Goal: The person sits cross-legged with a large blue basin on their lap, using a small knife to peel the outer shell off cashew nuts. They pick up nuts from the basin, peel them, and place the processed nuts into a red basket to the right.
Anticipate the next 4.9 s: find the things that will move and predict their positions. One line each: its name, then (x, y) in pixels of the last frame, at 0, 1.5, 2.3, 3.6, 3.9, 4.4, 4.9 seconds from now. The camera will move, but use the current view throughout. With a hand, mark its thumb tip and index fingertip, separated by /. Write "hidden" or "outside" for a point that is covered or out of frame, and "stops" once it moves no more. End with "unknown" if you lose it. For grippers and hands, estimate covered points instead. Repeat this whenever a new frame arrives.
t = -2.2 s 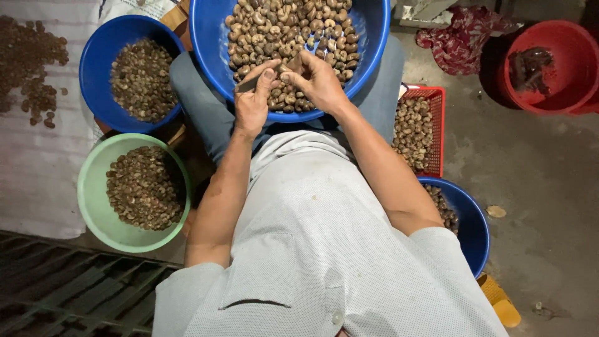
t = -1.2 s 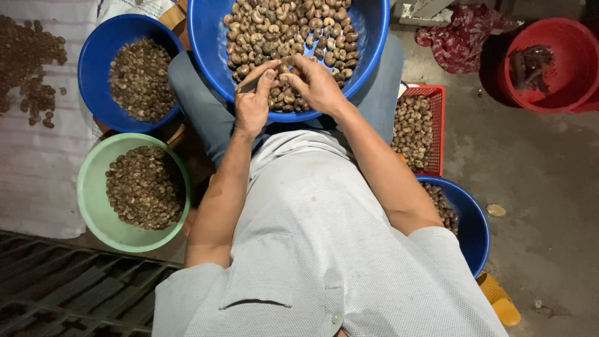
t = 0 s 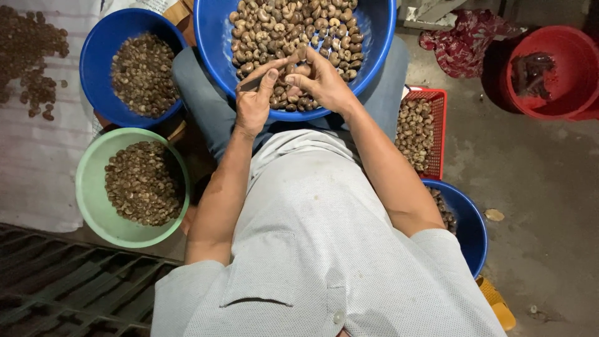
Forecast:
small dark knife: (259, 81) (262, 82) (261, 81) (258, 81) (259, 80) (264, 81) (279, 87)
left hand: (276, 73)/(282, 63) (279, 76)/(284, 65) (278, 73)/(282, 64) (273, 70)/(280, 62) (275, 70)/(281, 62) (280, 74)/(286, 66) (290, 84)/(293, 76)
right hand: (287, 80)/(289, 63) (295, 80)/(296, 67) (289, 79)/(294, 68) (287, 77)/(295, 66) (288, 76)/(297, 66) (295, 71)/(301, 53) (297, 64)/(300, 52)

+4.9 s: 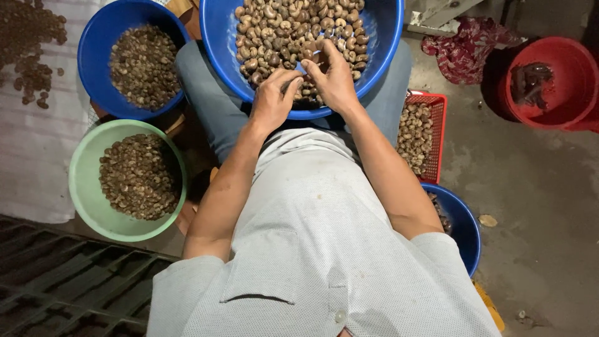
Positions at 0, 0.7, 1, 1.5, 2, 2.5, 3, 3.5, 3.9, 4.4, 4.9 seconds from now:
small dark knife: (285, 85) hidden hidden hidden hidden (275, 83) (252, 67) (253, 53) (263, 54) (281, 68) (276, 66)
cashew nut: hidden hidden hidden hidden hidden hidden hidden hidden (316, 53) (315, 70) (310, 63)
left hand: (297, 83)/(301, 75) (294, 86)/(295, 80) (292, 82)/(294, 80) (291, 84)/(292, 82) (291, 82)/(293, 82) (286, 79)/(285, 72) (270, 61)/(279, 57) (261, 45)/(272, 41) (275, 44)/(285, 39) (300, 60)/(306, 53) (293, 56)/(301, 50)
right hand: (306, 64)/(309, 51) (355, 64)/(365, 54) (419, 122)/(441, 127) (410, 189)/(418, 190) (426, 164)/(433, 166) (354, 57)/(354, 42) (328, 63)/(327, 51) (328, 80)/(327, 56) (320, 53)/(318, 45) (317, 74)/(320, 69) (313, 65)/(318, 62)

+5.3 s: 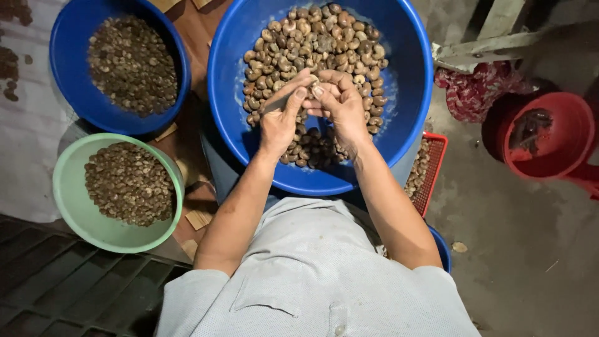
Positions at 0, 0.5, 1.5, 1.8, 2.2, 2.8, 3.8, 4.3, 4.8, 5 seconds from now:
small dark knife: (283, 101) (281, 100) (286, 100) (285, 95) (295, 100) (285, 103) (289, 106) (291, 103) stops
cashew nut: (315, 86) (313, 84) (325, 85) (419, 105) hidden hidden hidden hidden hidden hidden
left hand: (303, 90)/(310, 78) (298, 91)/(306, 78) (307, 90)/(314, 81) (303, 84)/(310, 78) (313, 89)/(317, 82) (303, 95)/(305, 91) (307, 97)/(308, 96) (309, 94)/(309, 93) (314, 94)/(314, 92) (313, 97)/(313, 92)
right hand: (318, 88)/(321, 77) (321, 91)/(319, 83) (324, 88)/(326, 77) (419, 108)/(425, 101) (415, 189)/(423, 187) (390, 141)/(406, 142) (396, 144)/(399, 139) (402, 151)/(402, 144) (410, 141)/(414, 137) (440, 118)/(448, 106)

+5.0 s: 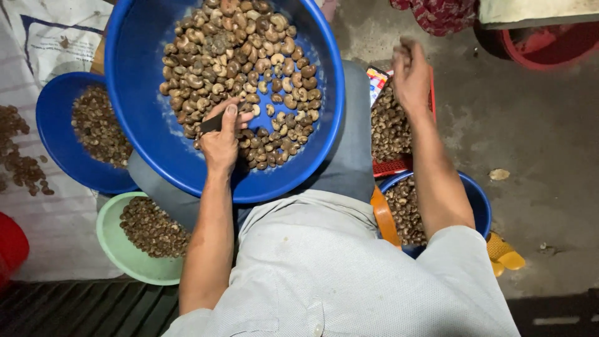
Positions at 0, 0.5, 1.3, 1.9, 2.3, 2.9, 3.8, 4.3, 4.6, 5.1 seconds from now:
small dark knife: (218, 122) (223, 118) (231, 128) (230, 121) (233, 116) (239, 112) (188, 116) (188, 121) (182, 117) (175, 123)
cashew nut: hidden hidden hidden hidden hidden hidden hidden (214, 86) (212, 88) (208, 98)
left hand: (232, 109)/(236, 101) (234, 110)/(238, 100) (247, 118)/(251, 113) (244, 111)/(248, 107) (247, 110)/(249, 102) (250, 106)/(249, 97) (192, 101)/(195, 84) (192, 109)/(203, 89) (182, 106)/(193, 89) (180, 115)/(188, 95)
right hand: (399, 58)/(402, 41) (384, 50)/(389, 39) (380, 101)/(383, 94) (394, 98)/(393, 89) (399, 58)/(406, 40) (267, 36)/(248, 11) (235, 60)/(235, 56) (222, 92)/(220, 78) (216, 92)/(213, 75) (211, 103)/(208, 87)

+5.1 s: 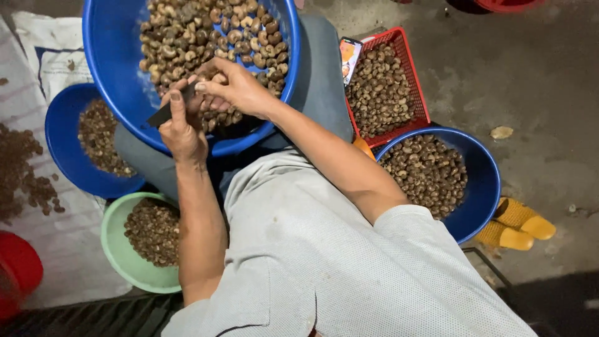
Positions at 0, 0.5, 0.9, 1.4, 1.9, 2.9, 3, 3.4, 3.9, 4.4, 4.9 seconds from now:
left hand: (174, 96)/(182, 83) (181, 97)/(190, 83) (178, 98)/(183, 84) (180, 99)/(186, 85) (185, 97)/(192, 83) (184, 99)/(189, 85) (181, 99)/(187, 86) (185, 102)/(190, 87) stops
right hand: (202, 86)/(199, 76) (203, 88)/(205, 73) (200, 87)/(201, 76) (202, 90)/(204, 80) (207, 90)/(206, 76) (205, 80)/(201, 78) (207, 86)/(201, 77) (208, 93)/(199, 80) (214, 98)/(197, 81) (209, 95)/(203, 90) (213, 97)/(207, 84)

